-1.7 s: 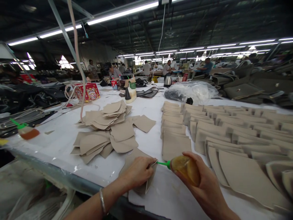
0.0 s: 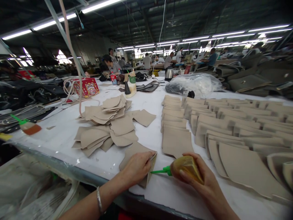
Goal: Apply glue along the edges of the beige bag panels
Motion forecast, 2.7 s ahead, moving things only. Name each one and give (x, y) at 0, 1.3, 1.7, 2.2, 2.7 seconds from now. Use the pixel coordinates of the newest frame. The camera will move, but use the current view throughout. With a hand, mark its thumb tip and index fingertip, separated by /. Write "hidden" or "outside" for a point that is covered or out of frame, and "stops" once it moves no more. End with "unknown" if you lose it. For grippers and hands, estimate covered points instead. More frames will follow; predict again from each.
glue bottle with green nozzle: (185, 170) (184, 164) (186, 162) (187, 161) (184, 175)
right hand: (181, 169)/(184, 158) (181, 164)/(185, 152) (182, 162)/(187, 150) (183, 161)/(188, 150) (180, 171)/(184, 160)

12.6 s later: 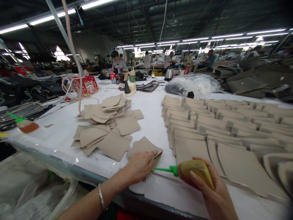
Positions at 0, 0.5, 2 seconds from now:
glue bottle with green nozzle: (194, 174) (185, 182) (189, 168)
right hand: (195, 169)/(195, 160) (185, 175)/(187, 165) (185, 165)/(190, 155)

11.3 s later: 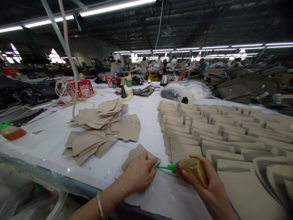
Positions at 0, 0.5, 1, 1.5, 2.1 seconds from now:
glue bottle with green nozzle: (190, 171) (186, 187) (189, 185) (185, 194) (188, 189)
right hand: (185, 170)/(190, 160) (183, 181)/(186, 168) (183, 186)/(187, 172) (183, 189)/(186, 174) (184, 185)/(188, 170)

